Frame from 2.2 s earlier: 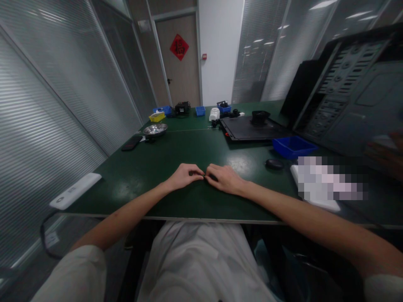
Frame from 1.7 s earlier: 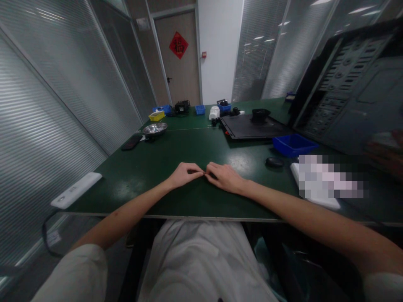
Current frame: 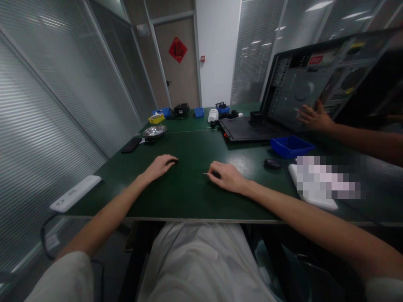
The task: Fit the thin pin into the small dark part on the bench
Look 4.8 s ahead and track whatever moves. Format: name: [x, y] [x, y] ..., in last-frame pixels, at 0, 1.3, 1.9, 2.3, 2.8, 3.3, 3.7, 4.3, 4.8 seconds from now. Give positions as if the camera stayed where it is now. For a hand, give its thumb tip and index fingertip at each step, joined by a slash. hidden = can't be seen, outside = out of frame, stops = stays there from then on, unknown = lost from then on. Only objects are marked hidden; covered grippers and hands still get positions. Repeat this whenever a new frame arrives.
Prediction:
small dark part: hidden hidden hidden [146, 154] [201, 177] stops

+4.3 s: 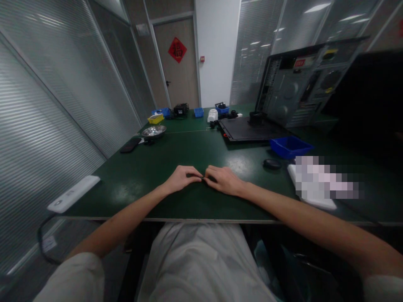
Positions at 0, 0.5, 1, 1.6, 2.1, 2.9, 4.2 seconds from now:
small dark part: [202, 179] [203, 176] [199, 175] [201, 176] [133, 158] [118, 160] hidden
left hand: [202, 180]/[204, 179] [201, 177]/[203, 176] [199, 173]/[203, 173] [199, 178]/[202, 175] [134, 158]/[134, 155] [119, 159]/[118, 158] [119, 159]/[119, 160]

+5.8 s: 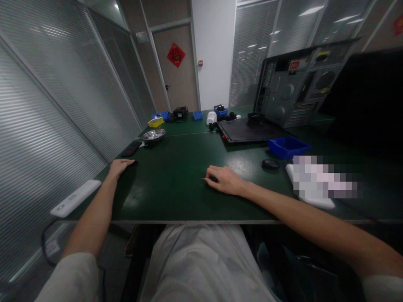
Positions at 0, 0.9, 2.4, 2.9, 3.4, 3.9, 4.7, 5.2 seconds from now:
small dark part: [135, 162] [201, 181] [200, 179] [201, 180] [201, 178] [199, 178] [182, 167] [121, 163]
left hand: [136, 161]/[133, 163] [199, 182]/[202, 180] [199, 180]/[202, 178] [200, 182]/[204, 180] [199, 178]/[201, 180] [198, 176]/[200, 178] [179, 169]/[182, 166] [121, 166]/[120, 163]

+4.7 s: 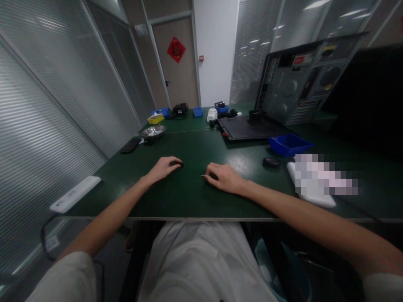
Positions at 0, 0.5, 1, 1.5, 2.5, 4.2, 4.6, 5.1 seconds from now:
small dark part: [182, 164] [120, 160] [117, 161] hidden hidden hidden hidden hidden
small dark part: hidden hidden hidden hidden hidden [133, 159] [200, 170] [201, 174]
left hand: [179, 166]/[183, 163] [121, 162]/[120, 160] [116, 162]/[117, 159] unknown

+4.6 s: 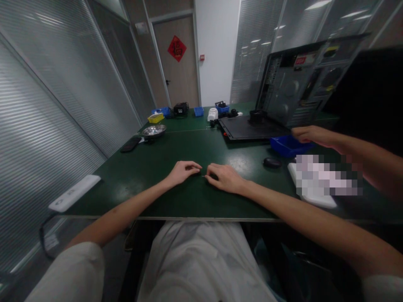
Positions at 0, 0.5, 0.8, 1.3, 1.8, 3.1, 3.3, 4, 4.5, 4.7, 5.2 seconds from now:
small dark part: [200, 170] [201, 174] [202, 175] [201, 177] [202, 177] [196, 171] [156, 157] [119, 160] [118, 160] hidden hidden
left hand: [199, 171]/[201, 169] [199, 175]/[201, 173] [200, 177]/[202, 174] [199, 178]/[202, 176] [200, 179]/[203, 177] [194, 172]/[196, 169] [156, 159]/[158, 156] [118, 161]/[118, 158] [118, 161]/[119, 158] [117, 160]/[117, 159] [117, 161]/[115, 161]

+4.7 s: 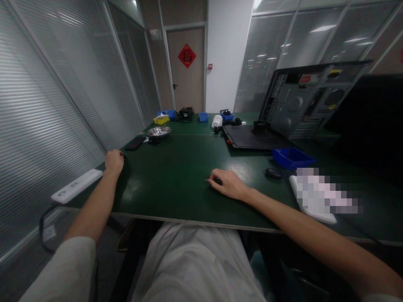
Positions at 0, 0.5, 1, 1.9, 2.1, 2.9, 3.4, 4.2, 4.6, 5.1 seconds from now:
left hand: [123, 157]/[123, 155] [123, 157]/[121, 157] [124, 156]/[123, 156] [205, 180]/[207, 175] [205, 179]/[207, 176] [204, 178]/[205, 176] [206, 181]/[208, 180] [205, 177]/[204, 177] [205, 177]/[205, 179] [203, 170]/[204, 172]

